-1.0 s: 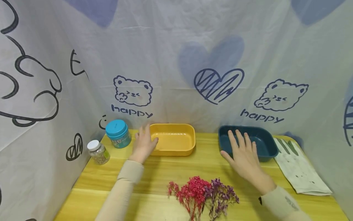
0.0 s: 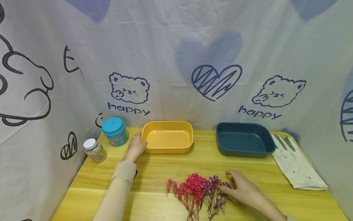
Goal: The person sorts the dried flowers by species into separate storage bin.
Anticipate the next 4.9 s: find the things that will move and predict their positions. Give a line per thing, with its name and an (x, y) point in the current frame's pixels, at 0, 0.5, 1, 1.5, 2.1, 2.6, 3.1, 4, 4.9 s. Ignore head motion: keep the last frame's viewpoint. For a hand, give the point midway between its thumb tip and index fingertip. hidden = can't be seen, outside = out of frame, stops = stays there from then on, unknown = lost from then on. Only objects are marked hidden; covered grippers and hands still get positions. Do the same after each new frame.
branching purple dried flower sprig: (221, 196) (220, 198) (227, 200) (231, 193) (230, 183) (217, 166) (198, 145) (175, 132) (161, 144)
right hand: (219, 176) (221, 187) (223, 182) (225, 173) (226, 164) (215, 151) (198, 135) (175, 124) (161, 135)

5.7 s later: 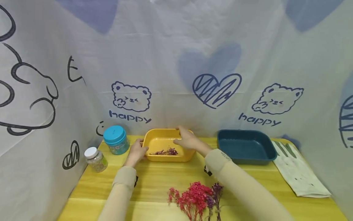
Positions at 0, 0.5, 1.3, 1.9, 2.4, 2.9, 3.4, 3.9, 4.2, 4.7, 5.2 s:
purple dried flower sprig: (217, 196) (217, 196) (217, 196) (218, 196) (225, 192) (225, 181) (215, 168) (201, 156) (197, 151) (192, 145) (184, 141)
right hand: (174, 133) (194, 132) (209, 162) (209, 181) (215, 181) (216, 170) (207, 157) (195, 147) (192, 142) (188, 137) (182, 134)

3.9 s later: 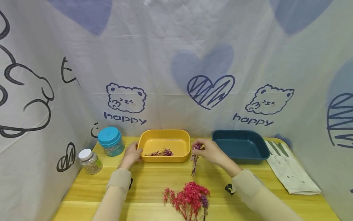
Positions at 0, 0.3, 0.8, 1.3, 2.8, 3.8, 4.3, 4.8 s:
purple dried flower sprig: (196, 156) (192, 151) (187, 145) (180, 142) (175, 145) stops
right hand: (190, 147) (187, 142) (183, 138) (178, 135) (181, 129) (198, 143) (201, 163) (204, 188)

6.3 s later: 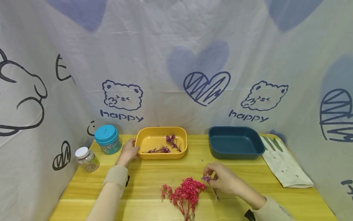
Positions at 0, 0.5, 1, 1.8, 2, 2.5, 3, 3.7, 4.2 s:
small purple dried flower sprig: (211, 185) (199, 163) (192, 149) (177, 137) (176, 136) (170, 133) (162, 137) (153, 143) (153, 143)
right hand: (204, 177) (194, 156) (187, 143) (175, 135) (173, 134) (168, 132) (162, 130) (161, 128) (168, 123)

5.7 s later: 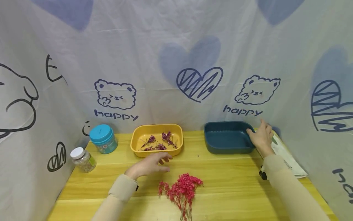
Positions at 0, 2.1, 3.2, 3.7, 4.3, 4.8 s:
red dried flower sprig: (172, 193) (176, 192) (185, 149) (195, 134) (203, 131) (208, 128)
left hand: (171, 161) (172, 185) (178, 144) (187, 131) (195, 128) (201, 125)

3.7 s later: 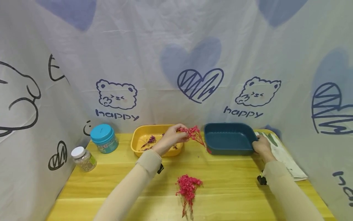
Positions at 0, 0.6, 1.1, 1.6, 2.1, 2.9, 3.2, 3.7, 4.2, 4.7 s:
red dried flower sprig: (195, 134) (203, 131) (209, 129) (211, 133) (209, 134) (206, 134) stops
left hand: (187, 132) (195, 128) (201, 125) (205, 128) (207, 124) (203, 131) (199, 138) (195, 155) (192, 175) (189, 187)

